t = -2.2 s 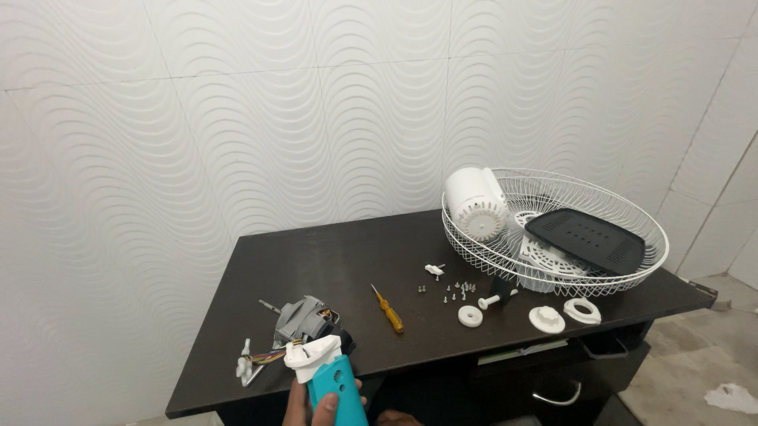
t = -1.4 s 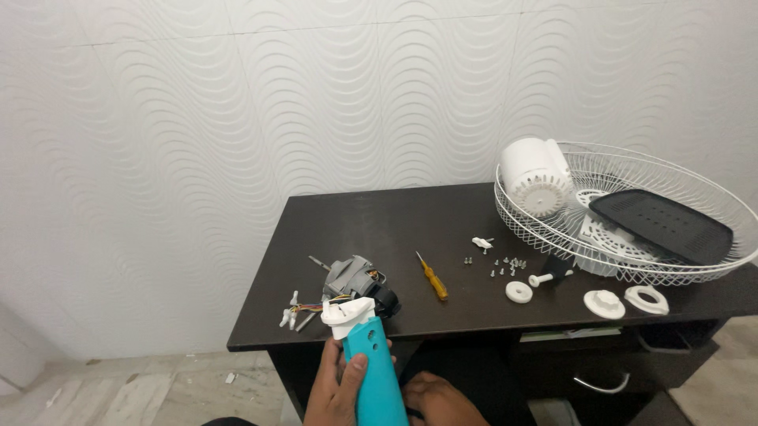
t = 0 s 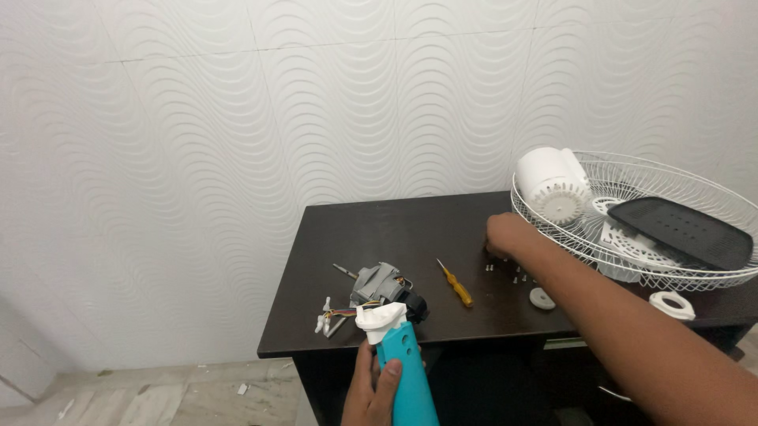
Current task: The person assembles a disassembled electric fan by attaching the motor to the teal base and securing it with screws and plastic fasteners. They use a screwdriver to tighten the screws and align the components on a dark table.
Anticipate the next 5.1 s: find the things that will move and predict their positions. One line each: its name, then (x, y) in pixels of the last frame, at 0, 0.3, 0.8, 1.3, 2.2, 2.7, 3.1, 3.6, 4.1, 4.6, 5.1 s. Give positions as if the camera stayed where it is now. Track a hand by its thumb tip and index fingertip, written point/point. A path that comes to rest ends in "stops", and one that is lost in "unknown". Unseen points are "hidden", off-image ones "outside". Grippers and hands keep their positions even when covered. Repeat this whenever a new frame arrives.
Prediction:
teal fan base with white neck joint: (412, 396) (411, 394) (411, 405) (408, 414) (406, 402) (406, 403) (406, 405) (405, 414) outside outside outside
white wing-knob bolt: hidden hidden (434, 357) (412, 358) (413, 358) (416, 362) (416, 360) (411, 362) (405, 362) (408, 363) (411, 366)
right hand: (494, 246)/(500, 242) (481, 236)/(480, 229) (441, 334)/(425, 338) (422, 344)/(413, 340) (422, 367)/(433, 382) (435, 368)/(441, 358) (429, 383)/(436, 355) (421, 383)/(421, 348) (421, 375)/(417, 346) (424, 367)/(429, 354) (418, 376)/(424, 345)

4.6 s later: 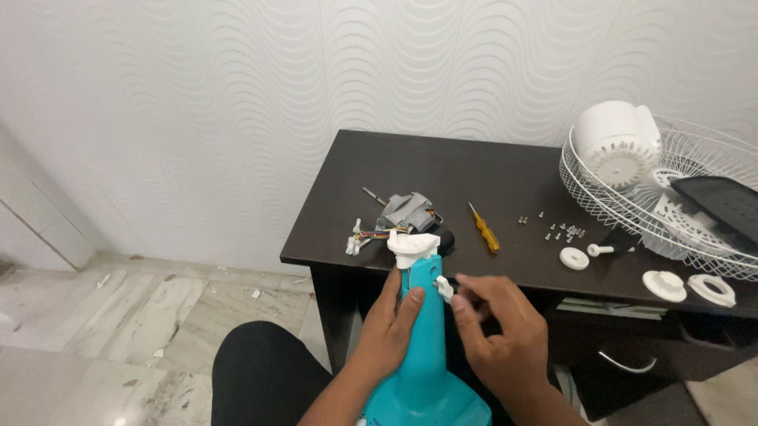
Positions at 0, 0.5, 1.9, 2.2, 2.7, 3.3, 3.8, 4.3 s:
white wing-knob bolt: (444, 288) (448, 290) (443, 287) (438, 290) (444, 293) (444, 283) (443, 290) (492, 275)
left hand: (418, 288)/(414, 263) (419, 289)/(411, 260) (441, 291)/(403, 264) (449, 298)/(411, 266) (432, 287)/(404, 270) (445, 294)/(406, 260) (455, 303)/(409, 266) (406, 281)/(408, 267)
right hand: (456, 297)/(461, 287) (448, 304)/(459, 276) (453, 290)/(452, 273) (449, 285)/(442, 279) (454, 297)/(443, 273) (454, 285)/(446, 315) (450, 291)/(436, 267) (482, 277)/(491, 259)

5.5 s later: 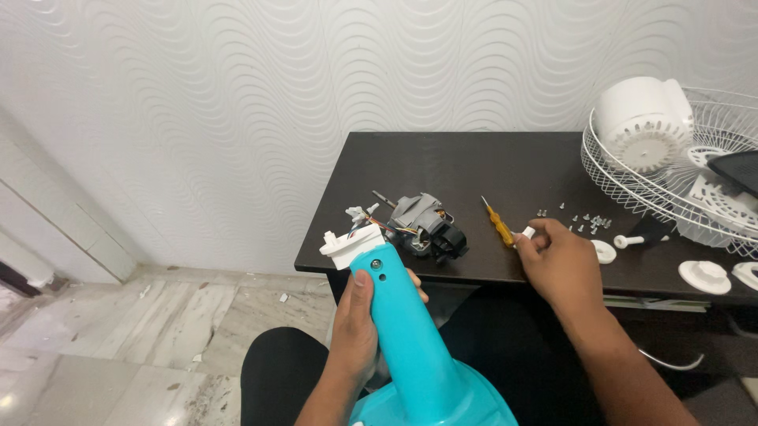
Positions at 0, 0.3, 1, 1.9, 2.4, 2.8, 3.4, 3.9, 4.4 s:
teal fan base with white neck joint: (412, 349) (414, 348) (421, 347) (426, 358) (427, 363) (427, 367) (431, 366) (419, 348) (415, 351)
yellow screwdriver: (499, 224) (499, 224) (469, 297) (449, 299) (447, 324) (443, 324) (455, 327) (488, 244) (477, 236)
left hand: (360, 270)/(399, 268) (362, 270)/(399, 266) (377, 268)/(410, 264) (390, 278)/(413, 270) (392, 278)/(428, 287) (398, 280)/(432, 291) (403, 277)/(433, 288) (372, 264)/(418, 278) (364, 269)/(415, 279)
right hand: (519, 240)/(536, 227) (514, 230)/(530, 219) (472, 310)/(472, 280) (446, 308)/(445, 292) (442, 330)/(436, 301) (444, 342)/(438, 320) (456, 335)/(450, 317) (482, 266)/(482, 242) (477, 256)/(482, 234)

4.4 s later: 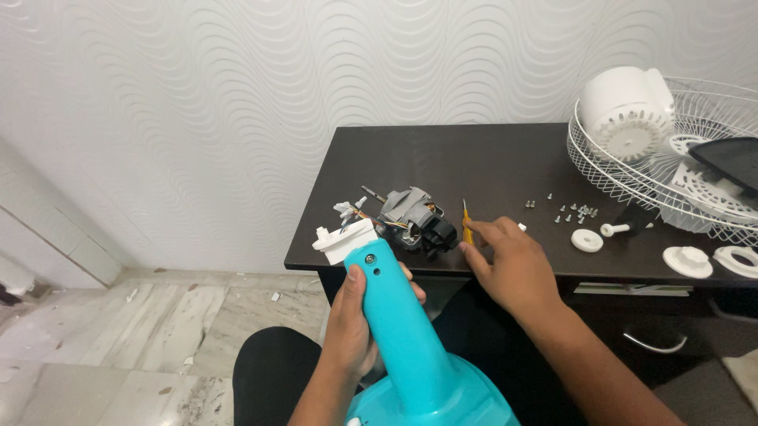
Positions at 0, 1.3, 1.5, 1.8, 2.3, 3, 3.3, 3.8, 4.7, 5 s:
teal fan base with white neck joint: (407, 346) (416, 347) (417, 350) (421, 354) (426, 360) (428, 364) stops
white wing-knob bolt: (522, 227) (458, 274) (425, 281) (409, 284) (426, 293) stops
left hand: (353, 265)/(405, 273) (365, 269)/(411, 274) (368, 275)/(402, 271) (381, 277)/(410, 273) (392, 278)/(416, 270) (411, 301)/(421, 276) (425, 308)/(420, 280) (414, 295)/(419, 277) (404, 292)/(418, 274) (424, 316)/(418, 277)
right hand: (467, 248)/(472, 226) (462, 268)/(459, 240) (422, 298)/(426, 263) (414, 304)/(416, 285) (413, 306)/(424, 273) (440, 289)/(431, 322) (436, 301)/(441, 292) (435, 303)/(440, 278) (428, 306)/(428, 280) (432, 299)/(438, 313)

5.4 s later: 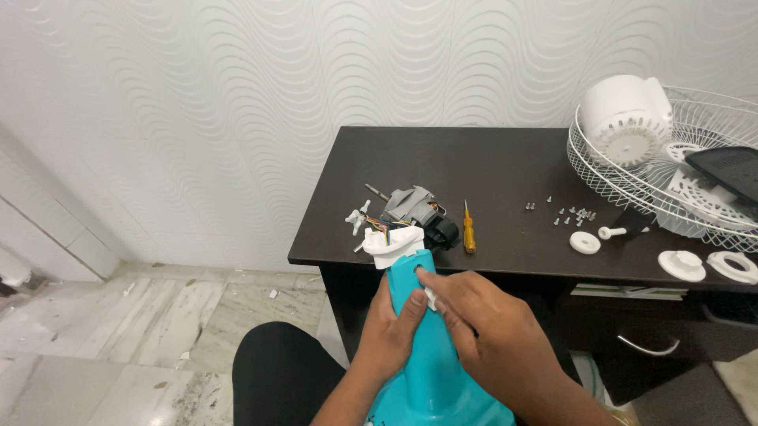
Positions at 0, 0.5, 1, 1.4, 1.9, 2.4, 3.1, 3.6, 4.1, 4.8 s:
teal fan base with white neck joint: (431, 357) (430, 356) (435, 359) (439, 358) (437, 357) (437, 355) (441, 359) (442, 357) (438, 353) (421, 339)
white wing-knob bolt: (431, 298) (436, 293) (442, 284) (453, 290) (448, 290) (446, 286) (453, 294) (452, 299) (510, 253) hidden
left hand: (419, 289)/(419, 270) (404, 284)/(425, 273) (419, 279)/(431, 268) (423, 279)/(434, 263) (423, 277)/(434, 262) (419, 275)/(428, 261) (427, 280)/(434, 264) (426, 279)/(432, 257) (421, 276)/(431, 263) (386, 271)/(413, 258)
right hand: (436, 304)/(428, 272) (448, 279)/(443, 315) (441, 290)/(458, 304) (468, 293)/(461, 279) (446, 314)/(453, 276) (462, 264)/(447, 298) (462, 287)/(466, 292) (460, 312)/(449, 284) (495, 259)/(506, 242) (462, 234)/(474, 217)

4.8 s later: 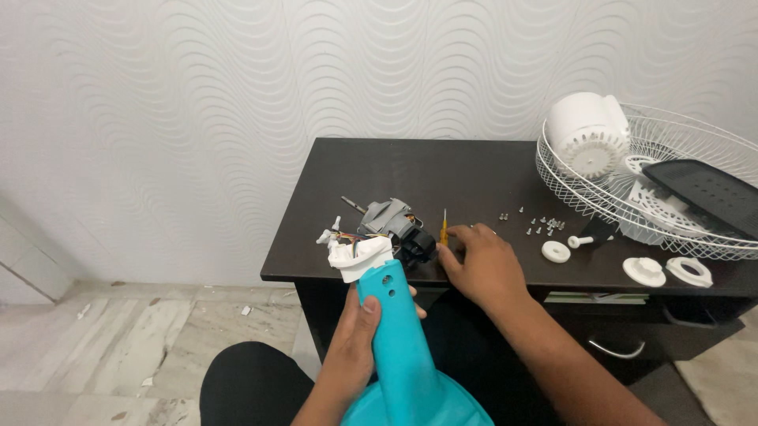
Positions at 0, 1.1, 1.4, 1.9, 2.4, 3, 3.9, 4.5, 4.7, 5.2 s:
teal fan base with white neck joint: (403, 360) (396, 375) (396, 376) (407, 375) (407, 375) (398, 369) (400, 370) (403, 372) (403, 374) (409, 377)
yellow screwdriver: (444, 233) (435, 336) (426, 329) hidden hidden (449, 332) (432, 325) (423, 314) (426, 318) (433, 328)
left hand: (366, 291)/(394, 275) (349, 294)/(379, 274) (353, 296)/(381, 279) (362, 297)/(377, 270) (369, 295)/(378, 271) (346, 292)/(380, 278) (349, 295)/(380, 279) (362, 297)/(380, 274) (367, 298)/(380, 272) (377, 300)/(392, 278)
right hand: (441, 248)/(453, 231) (419, 342)/(426, 326) (410, 331)/(418, 317) (379, 289)/(420, 307) (384, 273)/(417, 291) (434, 329)/(443, 316) (415, 317)/(419, 306) (401, 308)/(415, 304) (399, 306)/(417, 309) (420, 331)/(424, 308)

